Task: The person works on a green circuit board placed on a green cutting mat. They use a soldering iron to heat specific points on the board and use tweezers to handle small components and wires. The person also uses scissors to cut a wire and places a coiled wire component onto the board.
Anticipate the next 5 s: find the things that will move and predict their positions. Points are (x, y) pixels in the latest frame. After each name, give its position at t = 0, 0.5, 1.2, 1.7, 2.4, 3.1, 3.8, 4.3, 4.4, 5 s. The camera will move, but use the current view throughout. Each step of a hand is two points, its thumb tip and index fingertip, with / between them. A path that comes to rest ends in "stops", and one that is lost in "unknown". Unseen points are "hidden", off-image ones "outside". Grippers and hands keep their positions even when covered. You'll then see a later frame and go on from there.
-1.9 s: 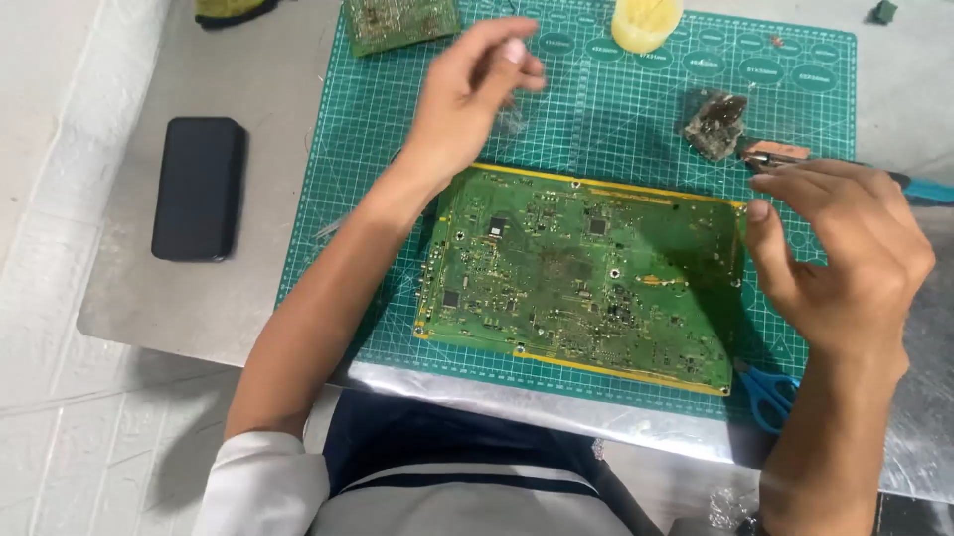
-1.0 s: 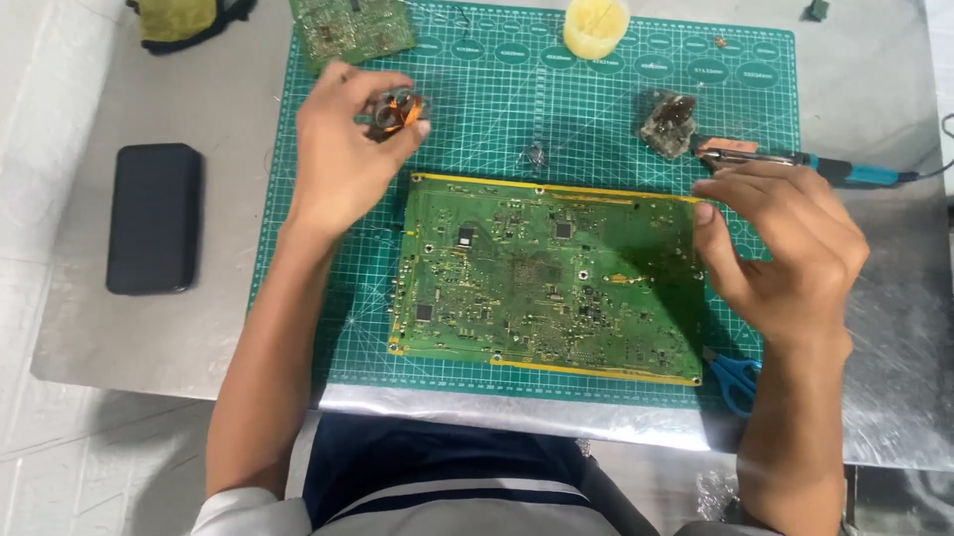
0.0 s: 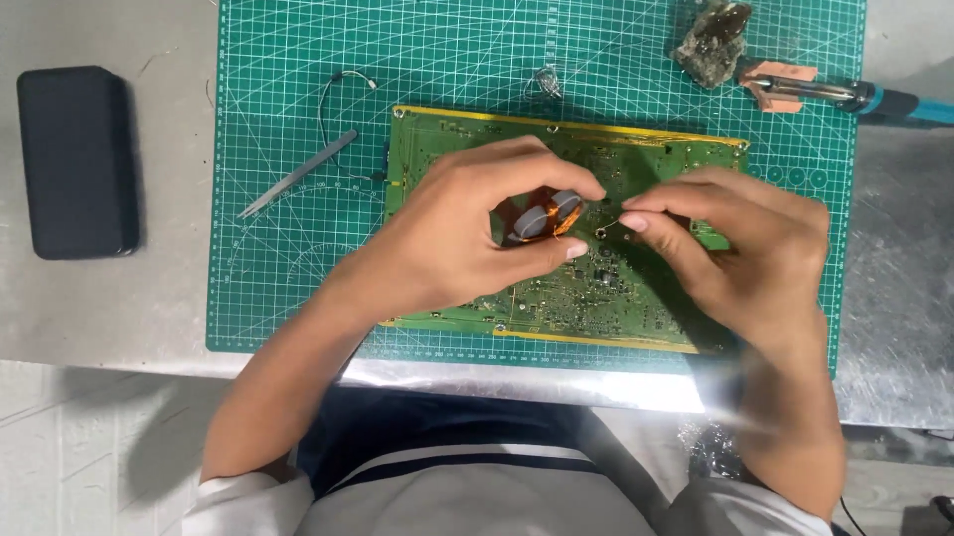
copper wire coil on gray cores: (546, 217) (539, 212) (530, 189) (511, 218) (523, 231) (509, 227) (465, 210) (491, 227) (482, 219) (516, 242)
left hand: (581, 247)/(598, 200) (592, 222)/(590, 206) (574, 207)/(570, 140) (592, 237)/(567, 243) (596, 257)/(555, 249) (584, 250)/(584, 254) (543, 226)/(541, 232) (566, 250)/(564, 256) (556, 242)/(554, 248) (591, 264)/(597, 265)
right hand: (622, 223)/(635, 206) (591, 232)/(609, 182) (573, 220)/(588, 201) (605, 237)/(603, 232) (659, 240)/(665, 237) (666, 285)/(690, 240) (771, 208)/(761, 213) (645, 234)/(646, 238) (703, 216)/(696, 229) (616, 260)/(625, 239)

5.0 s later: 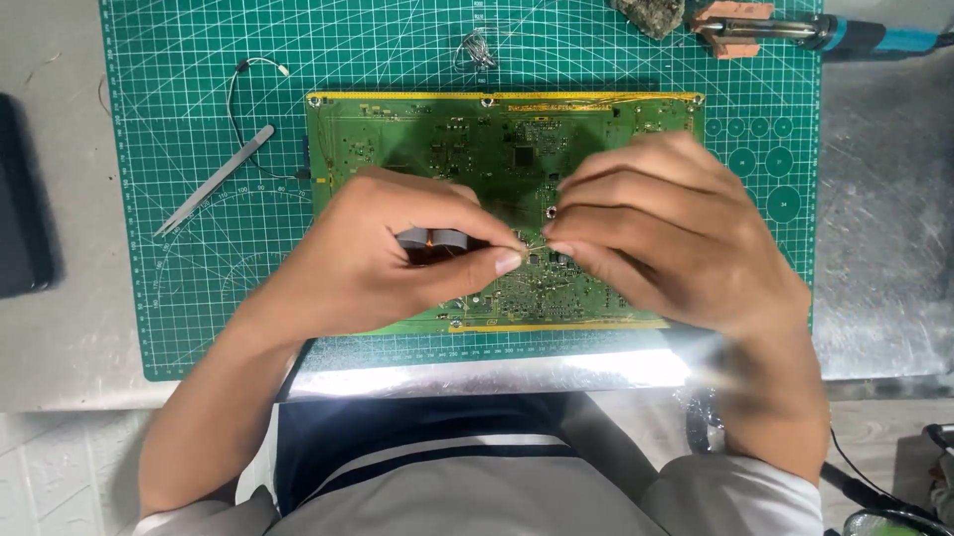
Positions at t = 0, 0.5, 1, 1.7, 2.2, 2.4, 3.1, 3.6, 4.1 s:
copper wire coil on gray cores: (432, 243) (451, 238) (403, 355) (466, 418) (439, 405) (473, 420) (466, 424) (427, 455) (432, 448)
left hand: (517, 260)/(526, 259) (538, 253)/(549, 246) (489, 330)/(488, 337) (545, 396)/(563, 380) (528, 437)/(531, 389) (548, 420)/(544, 413) (543, 402)/(553, 392) (490, 424)/(477, 428) (488, 416)/(486, 410)
right hand: (549, 250)/(555, 226) (566, 250)/(568, 233) (667, 276)/(665, 306) (677, 416)/(643, 383) (586, 403)/(579, 392) (587, 409)/(578, 407) (581, 408)/(579, 398) (549, 422)/(552, 412) (570, 414)/(571, 406)

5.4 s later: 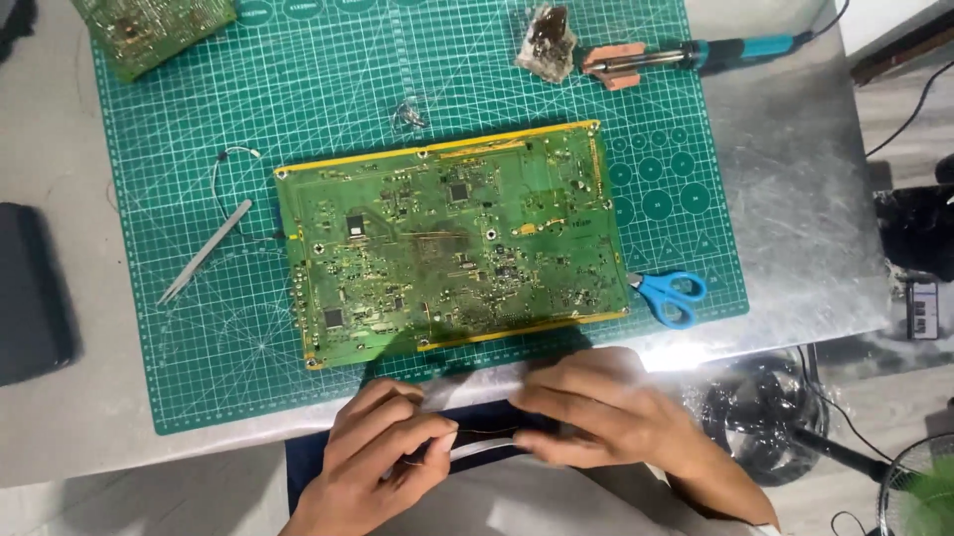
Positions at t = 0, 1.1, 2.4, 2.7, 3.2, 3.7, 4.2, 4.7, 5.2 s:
copper wire coil on gray cores: (408, 459) (399, 440) (378, 453) (387, 467) (345, 435) (402, 445) (327, 412) (290, 392) (287, 398)
blue-handled scissors: (665, 293) (665, 293) (665, 293) (665, 293) (665, 293) (665, 293) (665, 293) (671, 240) (674, 241)
large green circuit board with yellow edges: (452, 243) (452, 243) (452, 243) (452, 243) (452, 243) (452, 243) (452, 243) (452, 243) (421, 238)
left hand: (445, 432)/(447, 433) (447, 412)/(457, 407) (430, 423)/(434, 426) (444, 441)/(448, 447) (408, 412)/(408, 411) (452, 429)/(452, 429) (384, 392)/(383, 388) (344, 362)/(346, 361) (343, 365)/(345, 363)
right hand: (518, 444)/(520, 396) (533, 421)/(529, 370) (514, 433)/(504, 417) (539, 433)/(520, 438) (550, 416)/(544, 377) (534, 417)/(528, 420) (641, 330)/(646, 312) (665, 270)/(674, 240) (596, 271)/(587, 228)

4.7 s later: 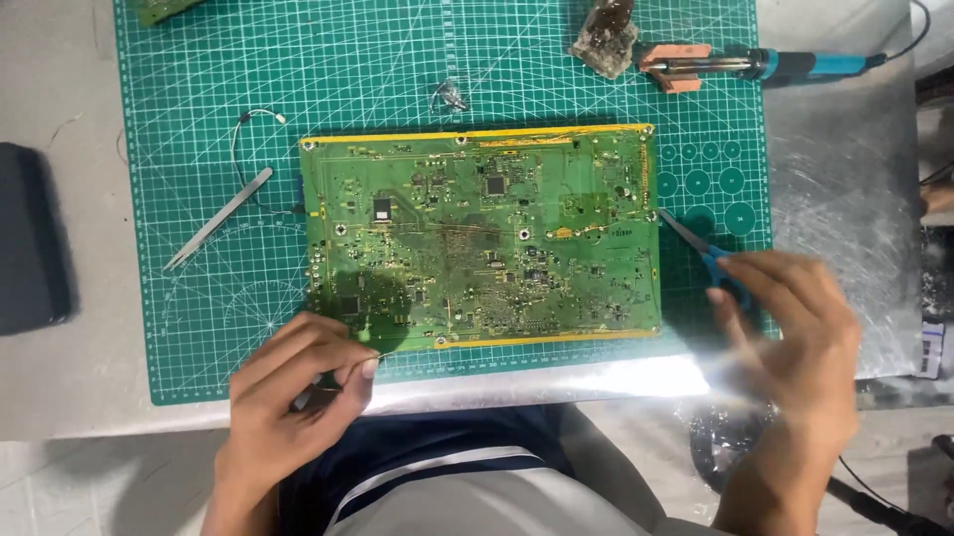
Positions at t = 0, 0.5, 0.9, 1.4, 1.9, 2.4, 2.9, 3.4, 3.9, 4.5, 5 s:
copper wire coil on gray cores: (316, 392) (312, 398) (403, 455) (408, 480) (400, 476) (392, 471) (372, 468) (247, 427) (285, 427) (355, 357) (410, 301)
teal and black soldering iron: (765, 64) (765, 64) (765, 64) (765, 64) (765, 64) (765, 64) (765, 64) (765, 64) (774, 59) (800, 63) (739, 114)
large green circuit board with yellow edges: (481, 238) (457, 234) stops
left hand: (374, 365)/(375, 363) (373, 368)/(375, 366) (450, 422)/(442, 431) (451, 440)/(443, 455) (439, 444)/(428, 454) (433, 437)/(423, 452) (419, 437)/(414, 442) (312, 392)/(311, 399) (345, 396)/(352, 390) (464, 298)/(460, 298) (458, 282)/(455, 283)
right hand: (710, 296)/(726, 267) (642, 292)/(639, 245) (498, 460)/(494, 415) (493, 452)/(494, 439) (527, 442)/(529, 438) (495, 452)/(491, 430) (544, 429)/(545, 417) (864, 131)/(822, 159) (863, 24)/(843, 61) (943, 17)/(867, 83) (836, 40)/(786, 80)

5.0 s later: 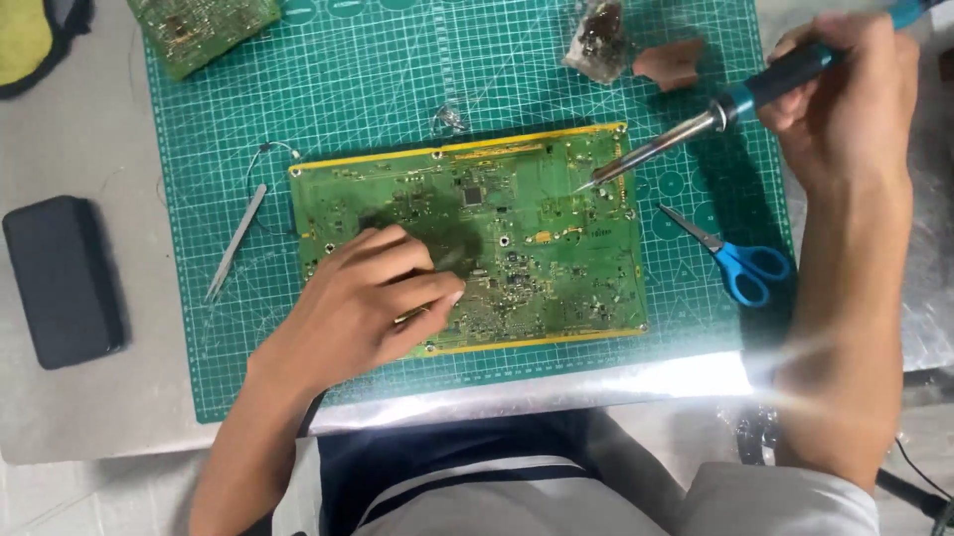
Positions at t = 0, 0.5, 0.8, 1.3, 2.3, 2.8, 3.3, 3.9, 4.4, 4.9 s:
copper wire coil on gray cores: (408, 314) (376, 300) (379, 296) (386, 293) (136, 221) (204, 243) (210, 247) (220, 264) (310, 277) (319, 326)
teal and black soldering iron: (733, 104) (670, 169) (656, 162) (660, 155) (549, 80) (482, 34) (603, 38) (635, 81) (692, 173) (624, 205)
left hand: (454, 293)/(451, 295) (420, 282)/(417, 280) (419, 272)/(417, 274) (418, 261)/(414, 267) (202, 203)/(197, 226) (245, 233)/(254, 239) (270, 228)/(273, 236) (283, 241)/(289, 247) (369, 265)/(368, 272) (379, 313)/(382, 320)
right hand: (827, 20)/(779, 66) (750, 72)/(718, 118) (742, 73)/(713, 114) (765, 71)/(725, 108) unknown

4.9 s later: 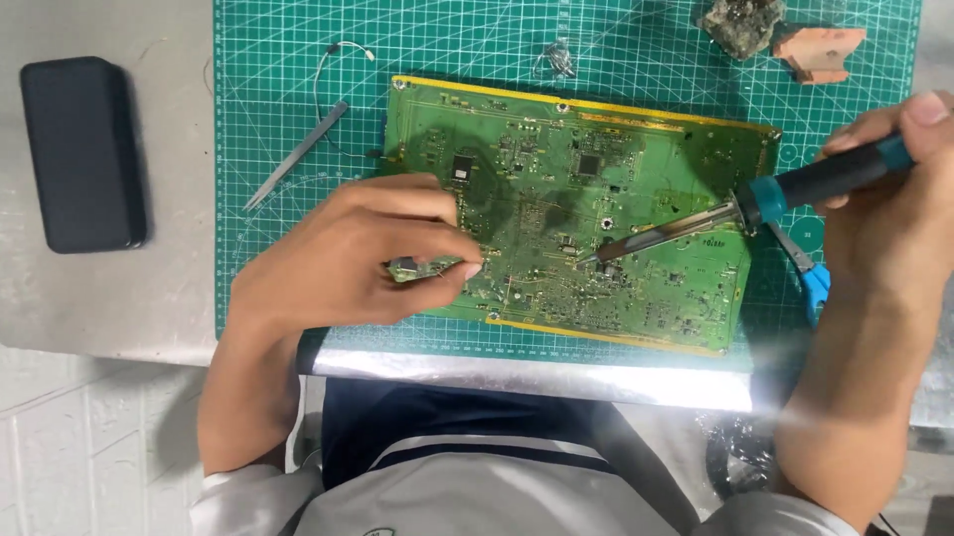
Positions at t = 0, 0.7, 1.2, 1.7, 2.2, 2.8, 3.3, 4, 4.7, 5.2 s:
teal and black soldering iron: (760, 201) (815, 225) (775, 293) (759, 331) (766, 337) (762, 340) (759, 333) stops
left hand: (475, 268)/(476, 277) (579, 298)/(564, 305) (575, 384)/(570, 380) (599, 379)/(575, 386) (580, 353)/(561, 366) (602, 369)/(578, 384) (594, 359)/(579, 380) (608, 369)/(587, 376) (609, 363)/(587, 371) (605, 364)/(579, 376)
right hand: (911, 109)/(866, 142) outside/(926, 156) outside/(884, 261) (865, 374)/(838, 328) (908, 365)/(844, 338) (848, 405)/(849, 340) (919, 366)/(843, 336) (824, 415)/(847, 340) (818, 428)/(849, 344) (839, 405)/(851, 337)

